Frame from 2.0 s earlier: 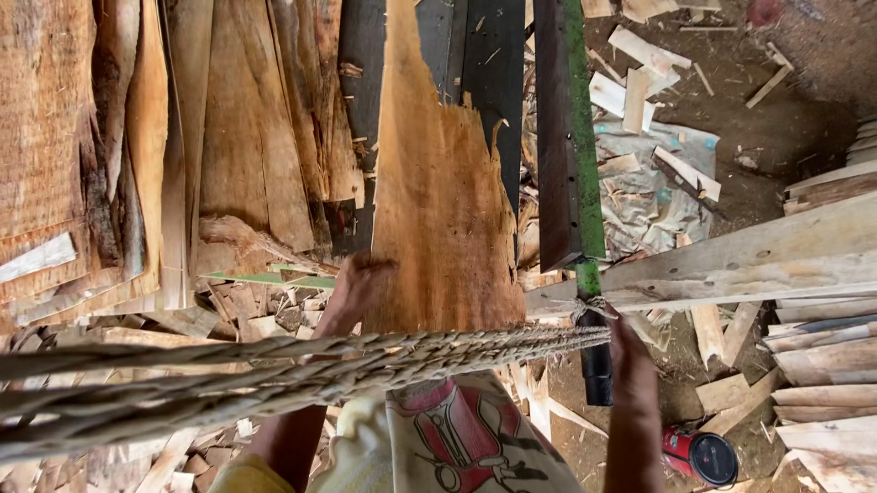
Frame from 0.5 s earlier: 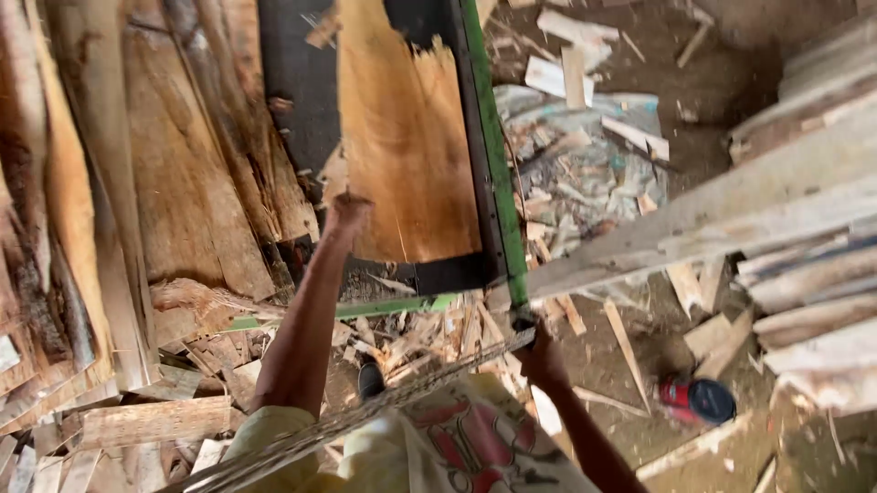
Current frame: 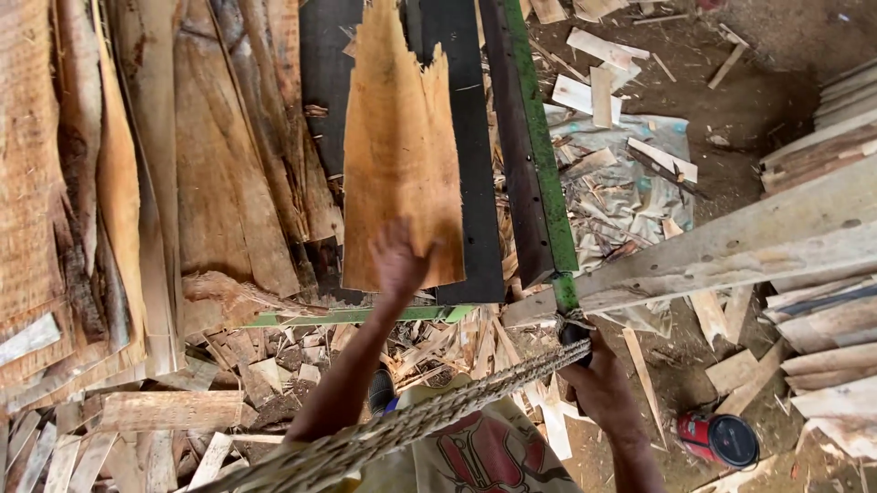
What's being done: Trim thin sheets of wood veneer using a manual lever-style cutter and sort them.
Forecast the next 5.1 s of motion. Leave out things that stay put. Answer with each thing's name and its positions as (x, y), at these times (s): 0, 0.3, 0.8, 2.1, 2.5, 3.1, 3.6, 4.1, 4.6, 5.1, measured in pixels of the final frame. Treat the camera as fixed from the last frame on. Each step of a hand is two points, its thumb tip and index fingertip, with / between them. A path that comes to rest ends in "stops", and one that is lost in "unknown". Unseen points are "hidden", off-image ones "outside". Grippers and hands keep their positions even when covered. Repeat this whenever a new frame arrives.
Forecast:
tan veneer sheet with jagged end: (401, 162) (414, 163) (446, 121) (460, 152) (458, 140) (447, 138) (441, 134) (444, 138) (452, 135) (452, 135)
green cutter lever with blade and black handle: (540, 178) (543, 171) (552, 165) (560, 175) (565, 169) (524, 163) (528, 160) (539, 160) (538, 159) (539, 167)
left hand: (441, 243)/(408, 211) (468, 255)/(448, 227) (420, 206)/(417, 185) (400, 227)/(403, 205) (402, 213)/(411, 201) (398, 220)/(400, 195) (398, 209)/(400, 216) (400, 212)/(404, 219) (497, 282)/(498, 280) (653, 390)/(668, 357)
right hand: (559, 360)/(567, 340) (562, 365)/(569, 345) (568, 364)/(582, 335) (568, 351)/(580, 328) (583, 340)/(589, 322) (531, 339)/(541, 329) (544, 336)/(551, 317) (566, 345)/(569, 323) (555, 340)/(561, 328) (562, 351)/(568, 336)

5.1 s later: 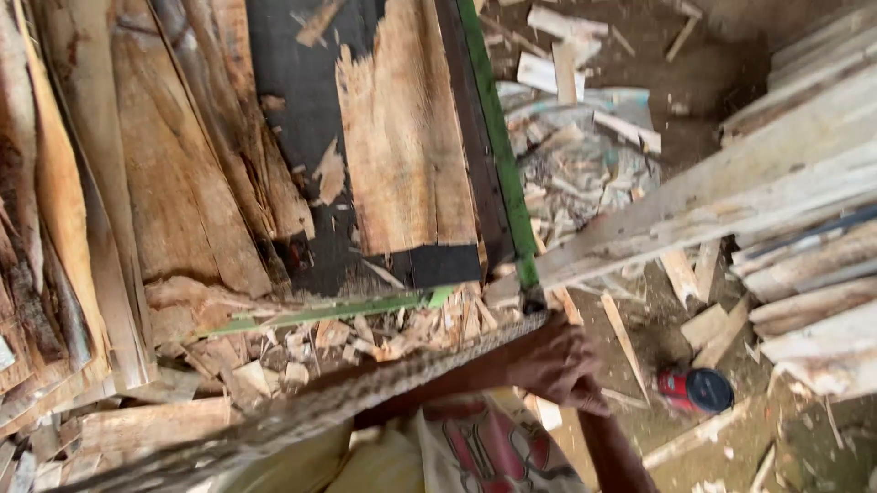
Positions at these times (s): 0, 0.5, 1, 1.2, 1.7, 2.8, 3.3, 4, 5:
tan veneer sheet with jagged end: (404, 137) (404, 137) (404, 137) (404, 137) (375, 131) (286, 190) (300, 198) (275, 195) (311, 179)
green cutter lever with blade and black handle: (500, 164) (483, 163) (514, 170) (512, 169) (516, 159) (521, 180) (548, 143) (504, 161) (514, 163)
left hand: (616, 396)/(631, 360) (570, 387)/(534, 366) (445, 288)/(456, 295) (423, 244)/(435, 252) (369, 225)/(350, 226) (108, 201)/(86, 180) (126, 207)/(101, 195) (102, 216)/(95, 204) (279, 209)/(296, 178)
right hand: (533, 351)/(538, 335) (533, 354)/(540, 333) (538, 345)/(536, 337) (540, 343)/(542, 336) (547, 351)/(549, 336) (542, 342)/(542, 329) (595, 295)/(598, 277) (544, 326)/(538, 319) (552, 336)/(558, 325)

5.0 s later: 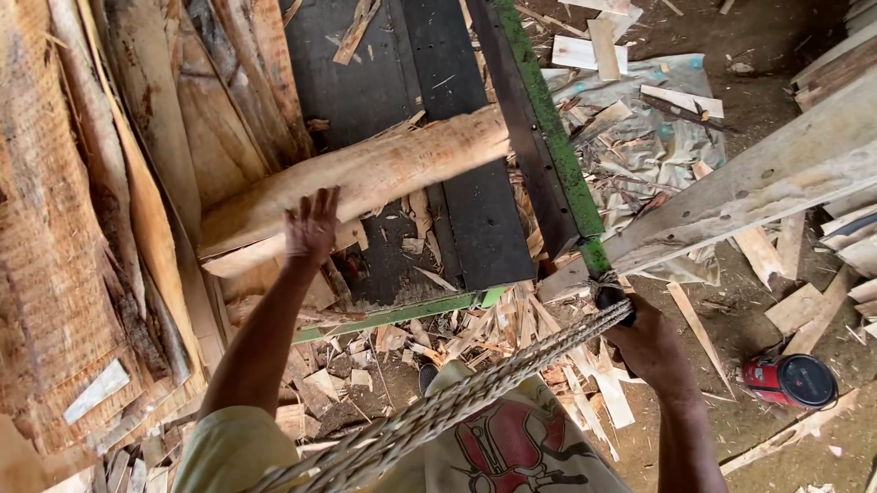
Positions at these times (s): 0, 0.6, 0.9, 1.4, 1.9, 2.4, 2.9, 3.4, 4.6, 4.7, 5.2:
tan veneer sheet with jagged end: (349, 185) (300, 190) (401, 198) (405, 220) (409, 223) (420, 233) (427, 224) (408, 224) (432, 209) (440, 222) (436, 227)
green cutter lever with blade and black handle: (551, 148) (542, 150) (545, 151) (516, 148) stops
left hand: (322, 216)/(335, 185) (260, 167)/(258, 180) (355, 210)/(362, 218) (381, 262)/(377, 253) (372, 270)/(385, 257) (415, 257)/(418, 233) (445, 265)/(435, 236) (409, 285)/(396, 262) (416, 319)/(404, 310) (417, 325)/(413, 316) (413, 332)/(400, 303)
right hand: (604, 317)/(609, 306) (601, 330)/(605, 306) (620, 326)/(630, 298) (496, 316)/(520, 280) (410, 305)/(431, 256) (483, 272)/(479, 273) (474, 294)/(484, 264) (405, 300)/(410, 262) (475, 266)/(468, 267) (489, 273)/(489, 271) (442, 264)/(441, 229)

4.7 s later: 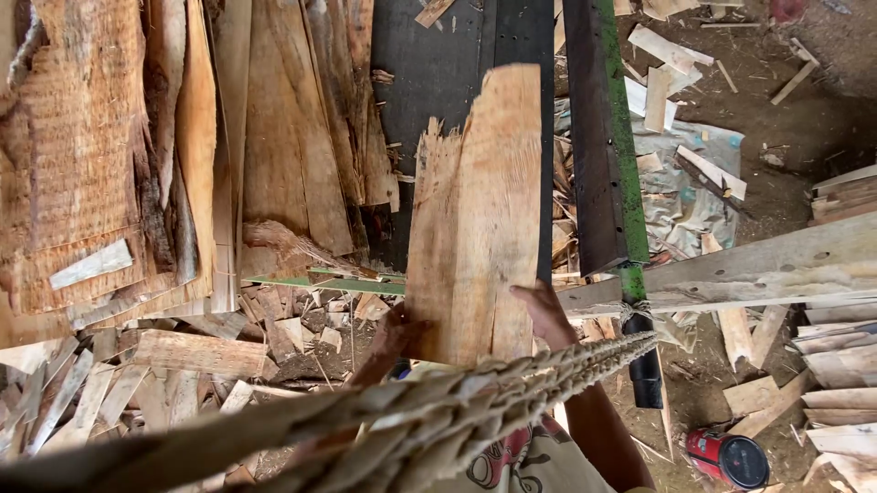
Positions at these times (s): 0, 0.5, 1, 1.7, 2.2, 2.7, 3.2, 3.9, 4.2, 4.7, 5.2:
tan veneer sheet with jagged end: (477, 226) (473, 230) (473, 221) (479, 221) (486, 199) (477, 190) (464, 183) (470, 221) (493, 213) (436, 199) (244, 227)
left hand: (428, 321)/(424, 311) (423, 327)/(416, 295) (421, 326)/(421, 309) (417, 294)/(420, 289) (441, 307)/(442, 279) (447, 295)/(441, 271) (418, 319)/(413, 299) (393, 303)/(387, 284) (394, 284)/(395, 269) (393, 306)/(398, 311) (260, 396)/(282, 369)
right hand: (512, 288)/(511, 286) (468, 268)/(477, 233) (461, 266)/(467, 235) (510, 309)/(526, 296) (511, 291)/(526, 277) (478, 278)/(482, 258) (422, 290)/(412, 259) (494, 306)/(504, 297) (500, 304)/(504, 289) (490, 305)/(493, 284) (407, 325)/(403, 303)

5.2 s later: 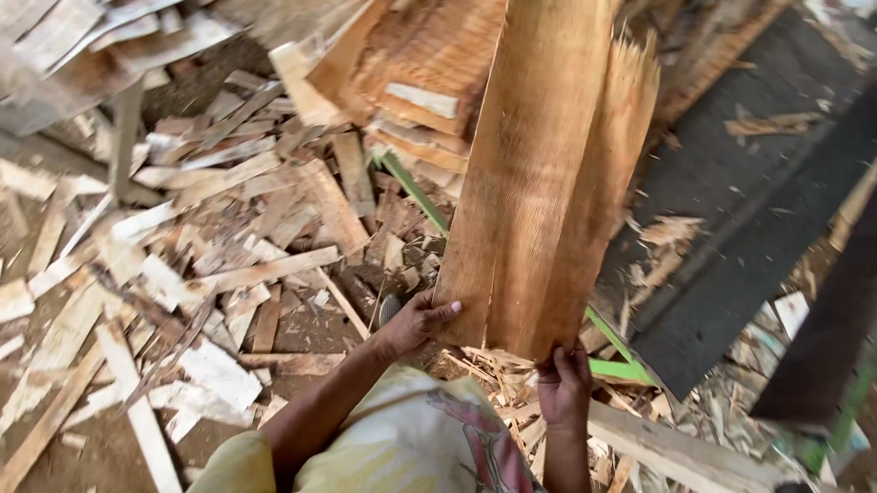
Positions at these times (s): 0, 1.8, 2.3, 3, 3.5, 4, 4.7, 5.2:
tan veneer sheet with jagged end: (541, 185) hidden hidden (292, 56) hidden hidden hidden hidden
bunch of pale trimmed veneer sheets: (82, 41) (82, 41) (66, 7) outside outside outside hidden hidden
left hand: (459, 304)/(474, 298) (175, 17)/(191, 28) outside outside outside (80, 15)/(96, 19) (422, 102)/(430, 62) (437, 120)/(447, 83)

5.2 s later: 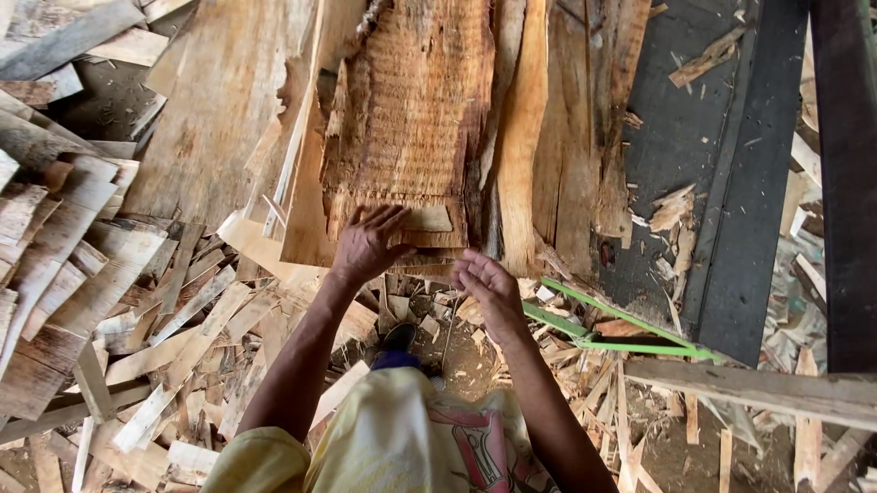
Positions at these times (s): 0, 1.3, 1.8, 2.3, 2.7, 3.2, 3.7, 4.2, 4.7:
green cutter lever with blade and black handle: (852, 192) (852, 192) (852, 192) (852, 192) (852, 192) outside outside (821, 280) (872, 296)
ribbed orange-brown veneer sheet: (415, 96) (412, 54) (626, 133) (623, 279) (629, 284) (679, 291) (736, 239) (720, 224) (654, 217)
left hand: (415, 253)/(407, 208) (409, 256)/(403, 228) (423, 258)/(422, 225) (553, 381)/(553, 376) (571, 396)/(565, 390) (622, 412)/(622, 421) (682, 355)/(681, 349) (667, 324)/(659, 311) (610, 321)/(597, 325)
right hand: (464, 275)/(462, 254) (448, 109)/(477, 101) (624, 254)/(631, 247) (625, 383)/(631, 375) (735, 473)/(721, 457) outside/(836, 460) outside (737, 461)/(749, 446) (824, 484)/(827, 455)

